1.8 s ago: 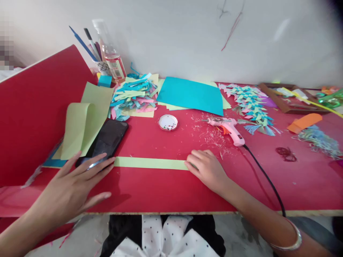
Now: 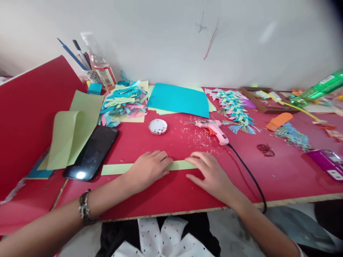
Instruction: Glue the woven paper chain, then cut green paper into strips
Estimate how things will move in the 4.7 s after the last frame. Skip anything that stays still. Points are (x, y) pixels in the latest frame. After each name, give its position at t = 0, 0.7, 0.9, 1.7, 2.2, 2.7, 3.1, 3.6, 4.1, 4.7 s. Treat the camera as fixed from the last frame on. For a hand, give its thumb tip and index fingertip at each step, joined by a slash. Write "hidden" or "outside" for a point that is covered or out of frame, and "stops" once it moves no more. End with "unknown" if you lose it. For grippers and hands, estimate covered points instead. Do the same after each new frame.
light green paper strip: (161, 166) (155, 156) (164, 150) (159, 157) (163, 159) (164, 163) (150, 152) (162, 164) (160, 149) (160, 139)
left hand: (168, 172)/(170, 164) (171, 151)/(165, 156) (144, 143)/(140, 151) (160, 154)/(159, 144) (161, 154)/(153, 159) (157, 158)/(151, 165) (131, 151)/(124, 159) (155, 158)/(152, 164) (113, 147)/(108, 154) (153, 136)/(160, 122)
right hand: (192, 171)/(189, 161) (177, 153)/(184, 161) (195, 148)/(201, 157) (192, 149)/(188, 154) (184, 159)/(172, 150) (186, 158)/(186, 164) (217, 140)/(216, 145) (165, 160)/(168, 166) (204, 143)/(211, 154) (180, 147)/(180, 155)

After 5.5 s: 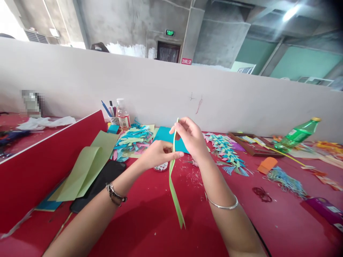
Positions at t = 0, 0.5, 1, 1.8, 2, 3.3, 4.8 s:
light green paper strip: (171, 178) (172, 183) (168, 190) (157, 193) (164, 192) (164, 164) (167, 144)
left hand: (184, 155)/(168, 159) (180, 149)/(166, 156) (164, 134)/(163, 141) (163, 132)/(158, 143) (161, 129)/(163, 137) (167, 134)/(161, 146) (165, 134)/(159, 145)
right hand: (176, 124)/(178, 130) (173, 129)/(175, 136) (165, 137)/(171, 144) (167, 136)/(171, 144) (167, 135)/(171, 144) (168, 133)/(172, 143) (168, 133)/(174, 144)

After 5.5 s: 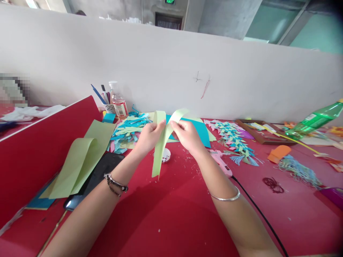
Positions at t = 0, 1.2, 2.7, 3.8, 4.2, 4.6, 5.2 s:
light green paper strip: (169, 130) (173, 125) (175, 121) (180, 119) (177, 122) (174, 154) (165, 209)
light green paper strip: hidden hidden (161, 116) (114, 108) (122, 138) (130, 167) (130, 167)
left hand: (166, 120)/(157, 134) (165, 119)/(166, 133) (167, 123)/(169, 137) (117, 116)/(123, 126) unknown
right hand: (170, 121)/(178, 133) (173, 119)/(177, 133) (172, 119)/(177, 132) (181, 116)/(184, 129) (178, 121)/(181, 131) (171, 170)/(164, 169) (188, 206)/(183, 208)

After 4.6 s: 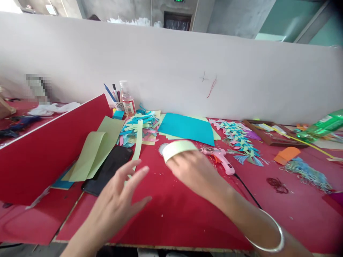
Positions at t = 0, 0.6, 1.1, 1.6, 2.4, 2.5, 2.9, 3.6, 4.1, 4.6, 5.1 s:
light green paper strip: (178, 147) (168, 198) (172, 197) (170, 197) (168, 198) (168, 197) (166, 196) (167, 196) (167, 196) (168, 195) (177, 194)
left hand: (143, 191)/(145, 170) (156, 198)/(157, 195) (162, 197)/(163, 199) (161, 200)/(164, 199) (157, 201)/(159, 200) (157, 200)/(157, 200) (154, 199)/(151, 201) (151, 195)/(144, 199) (148, 194)/(141, 200) (142, 191)/(146, 184) (175, 240)/(171, 203)
right hand: (175, 161)/(168, 161) (189, 196)/(184, 198) (179, 204)/(174, 197) (178, 203)/(174, 202) (173, 201)/(171, 204) (173, 199)/(172, 203) (172, 199)/(173, 202) (169, 194)/(175, 196) stops

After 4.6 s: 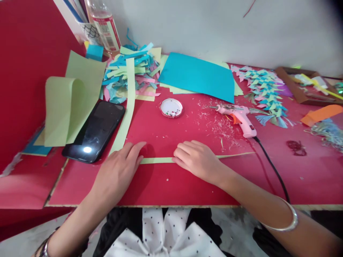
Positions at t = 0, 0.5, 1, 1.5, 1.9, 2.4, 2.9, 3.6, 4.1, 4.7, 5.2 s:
light green paper strip: (173, 160) (183, 159) (184, 159) (183, 159) (187, 159) (187, 159) (187, 158) (180, 148) stops
left hand: (140, 157)/(144, 148) (181, 202)/(175, 168) (185, 209)/(174, 167) (184, 205)/(174, 165) (184, 204)/(174, 165) (184, 202)/(175, 163) (184, 203)/(174, 163) (198, 185)/(191, 153) unknown
right hand: (174, 157)/(179, 159) (174, 157)/(179, 159) (173, 157)/(178, 158) (186, 158)/(191, 161) (202, 157)/(207, 163) (215, 156)/(218, 162) (214, 153)/(219, 158) (201, 149)/(205, 155) (215, 152)/(220, 158) (227, 154)/(231, 159) (206, 163)/(199, 149)

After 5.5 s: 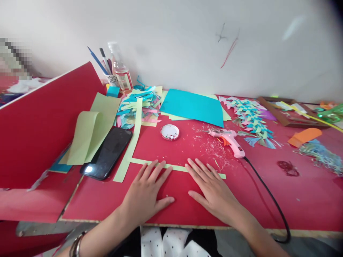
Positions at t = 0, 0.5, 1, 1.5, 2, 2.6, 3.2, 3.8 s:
light green paper strip: (178, 168) (176, 168) (177, 163) (177, 146) (168, 125) (169, 120) (180, 124) (184, 109)
left hand: (174, 196)/(171, 168) (136, 186)/(132, 163) (165, 167)/(168, 157) (171, 146)/(167, 157) (169, 128)/(161, 141) (147, 124)/(144, 138) (173, 124)/(174, 133) (145, 107)/(141, 113)
right hand: (190, 190)/(185, 165) (190, 189)/(184, 166) (193, 165)/(189, 167) (183, 148)/(180, 147) (176, 125)/(176, 131) (207, 119)/(210, 125) (187, 121)/(193, 129) (224, 106)/(232, 116)

